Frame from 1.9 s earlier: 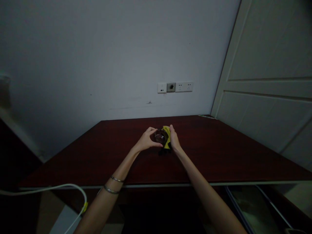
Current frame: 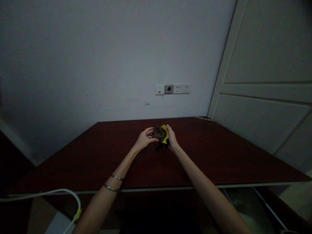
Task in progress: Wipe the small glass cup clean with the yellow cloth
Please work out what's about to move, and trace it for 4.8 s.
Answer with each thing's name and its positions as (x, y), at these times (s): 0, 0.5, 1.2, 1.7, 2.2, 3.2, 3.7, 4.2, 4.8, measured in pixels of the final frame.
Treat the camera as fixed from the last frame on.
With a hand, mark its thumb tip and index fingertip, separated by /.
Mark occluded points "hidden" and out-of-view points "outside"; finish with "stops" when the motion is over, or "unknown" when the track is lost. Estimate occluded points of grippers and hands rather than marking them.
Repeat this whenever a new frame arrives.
small glass cup: (158, 135) (159, 132) (157, 132) (158, 138) (155, 135) (151, 133) (154, 133) stops
yellow cloth: (165, 135) (164, 136) (164, 136) (165, 139) (165, 131) (164, 141) (166, 136) (149, 134) (167, 134)
right hand: (167, 125)/(162, 127) (169, 128)/(166, 125) (167, 128)/(164, 126) (165, 127)/(160, 132) (163, 126)/(162, 122) (158, 133)/(157, 132) (162, 130)/(159, 126) (151, 137)/(146, 134) (166, 125)/(165, 123)

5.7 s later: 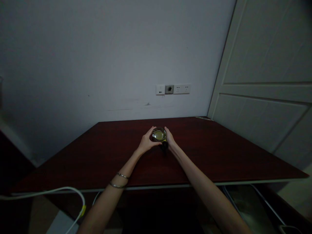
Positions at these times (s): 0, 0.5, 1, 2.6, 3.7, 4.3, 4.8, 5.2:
small glass cup: (159, 135) (159, 135) (159, 135) (151, 129) (189, 135) (190, 137) stops
left hand: (161, 144)/(156, 127) (161, 144)/(157, 127) (161, 143)/(156, 126) (154, 134)/(151, 125) (193, 142)/(190, 136) (192, 143)/(190, 137) unknown

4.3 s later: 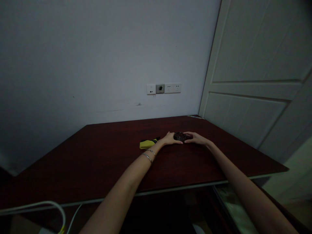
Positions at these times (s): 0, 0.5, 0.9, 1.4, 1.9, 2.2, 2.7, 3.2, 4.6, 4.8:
right hand: (186, 142)/(181, 134) (186, 142)/(182, 134) (188, 139)/(184, 132) (174, 123)/(171, 121) (155, 134)/(153, 132) (157, 134)/(154, 133) (158, 133)/(155, 133) (157, 129)/(156, 128) (184, 143)/(185, 127) (184, 142)/(185, 127)

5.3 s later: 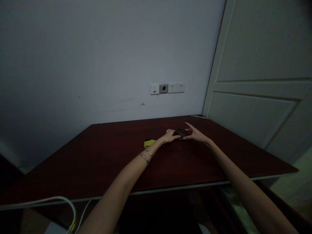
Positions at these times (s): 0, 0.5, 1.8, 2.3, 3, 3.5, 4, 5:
small glass cup: (181, 133) (149, 126) (119, 142) stops
yellow cloth: (150, 143) (150, 143) (150, 143) (150, 143) (150, 143) (154, 144) (155, 140) (119, 158)
left hand: (180, 137)/(177, 134) (147, 130)/(149, 127) (115, 146)/(119, 140) (115, 147)/(119, 141) (138, 137)/(139, 135) (153, 146)/(153, 140) (152, 140)/(151, 128) (104, 163)/(107, 163)
right hand: (184, 138)/(186, 122) (150, 132)/(155, 115) (119, 148)/(124, 130) (119, 148)/(125, 130) (152, 140)/(150, 138) (160, 144)/(155, 141) (158, 129)/(155, 126) (135, 148)/(133, 146)

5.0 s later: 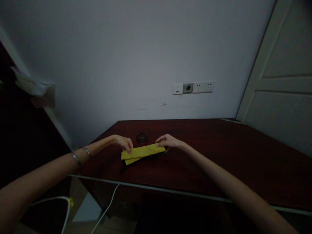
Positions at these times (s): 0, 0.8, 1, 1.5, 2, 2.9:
yellow cloth: (143, 153) (139, 148) (140, 148) (141, 147) (139, 150) (142, 144)
left hand: (130, 155)/(132, 155) (122, 149)/(125, 145) (124, 149)/(125, 149) (126, 149)/(128, 148) (127, 149)/(126, 150) (127, 145)/(128, 143)
right hand: (157, 146)/(155, 144) (151, 154)/(151, 148) (153, 151)/(151, 148) (156, 145)/(154, 145) (157, 148)/(155, 149) (158, 144)/(154, 141)

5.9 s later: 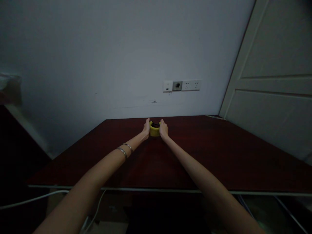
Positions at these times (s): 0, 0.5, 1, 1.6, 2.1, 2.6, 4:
small glass cup: (155, 125) (163, 132) (163, 133) (162, 133) (162, 133) hidden (162, 134)
yellow cloth: (155, 131) (162, 139) (163, 139) (163, 141) (163, 140) (165, 138) (165, 130)
right hand: (160, 121)/(158, 122) (170, 126)/(165, 129) (170, 128)/(165, 131) (166, 131)/(165, 127) (165, 138)/(165, 138) (163, 131)/(164, 131) (171, 131)/(164, 127)

